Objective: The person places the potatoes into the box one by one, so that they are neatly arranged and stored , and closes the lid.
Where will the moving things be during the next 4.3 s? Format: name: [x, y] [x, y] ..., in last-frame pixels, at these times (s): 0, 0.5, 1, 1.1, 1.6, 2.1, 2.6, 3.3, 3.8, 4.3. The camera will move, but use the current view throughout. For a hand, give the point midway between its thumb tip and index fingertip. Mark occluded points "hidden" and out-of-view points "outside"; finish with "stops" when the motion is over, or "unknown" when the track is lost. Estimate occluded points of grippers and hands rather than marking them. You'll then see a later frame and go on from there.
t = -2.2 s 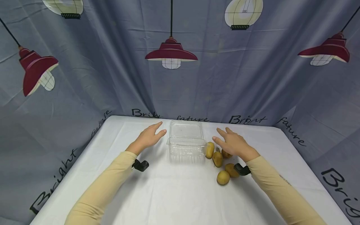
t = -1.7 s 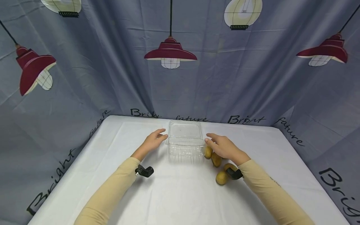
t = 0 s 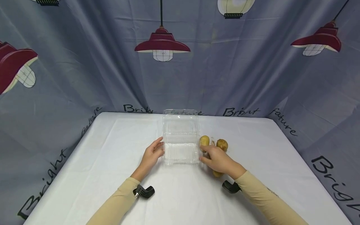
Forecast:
right hand: [204, 153] [203, 153] [204, 152] [204, 152] [210, 147] [224, 136] [228, 136] [225, 141] stops

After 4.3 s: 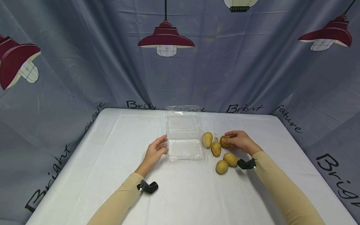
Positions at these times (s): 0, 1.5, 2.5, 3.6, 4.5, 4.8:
round brown-spotted potato: [225, 142] [217, 132] [190, 136] [175, 147] stops
right hand: [229, 139] [220, 129] [193, 134] [177, 145] [177, 145] [181, 142]

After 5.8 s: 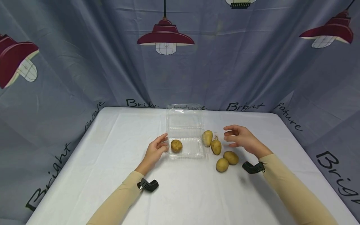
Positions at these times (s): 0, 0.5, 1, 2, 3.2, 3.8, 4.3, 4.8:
oval yellow potato: [231, 157] [231, 157] [231, 157] [231, 158] [229, 157] [229, 154] [221, 138] [207, 133]
right hand: [227, 134] [237, 142] [238, 146] [233, 154] [230, 156] [230, 151] [223, 137] [209, 131]

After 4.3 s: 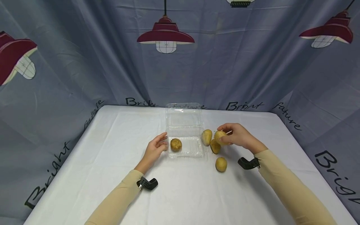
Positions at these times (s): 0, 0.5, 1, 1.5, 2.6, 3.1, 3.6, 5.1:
oval yellow potato: [221, 137] [207, 132] [198, 132] [190, 136] [185, 140] [182, 140] [177, 140] [176, 139]
right hand: [222, 136] [208, 130] [198, 130] [190, 134] [185, 138] [184, 136] [182, 136] [217, 124]

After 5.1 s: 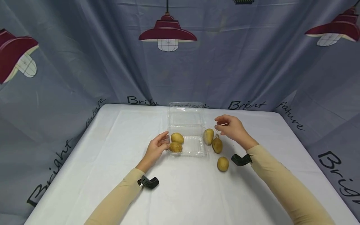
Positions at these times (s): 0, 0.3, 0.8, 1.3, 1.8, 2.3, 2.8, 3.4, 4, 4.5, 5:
oblong yellow potato with a dark blemish: [217, 145] [217, 145] [217, 145] [217, 145] [217, 145] [216, 146] [216, 146] [216, 146] [216, 146] [217, 143] [217, 137]
right hand: [219, 124] [227, 129] [228, 138] [226, 140] [224, 141] [221, 142] [219, 143] [218, 143] [218, 143] [221, 139] [220, 133]

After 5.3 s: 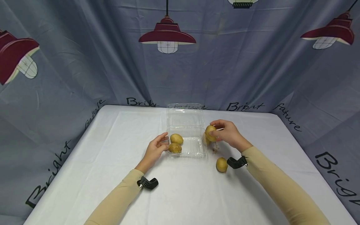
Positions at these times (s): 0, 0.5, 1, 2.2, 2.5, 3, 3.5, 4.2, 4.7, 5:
oblong yellow potato with a dark blemish: [211, 133] [199, 134] [190, 138] [187, 145] stops
right hand: [213, 130] [200, 131] [192, 135] [187, 144] [187, 146] [187, 146] [189, 141] [206, 128] [227, 134] [232, 138]

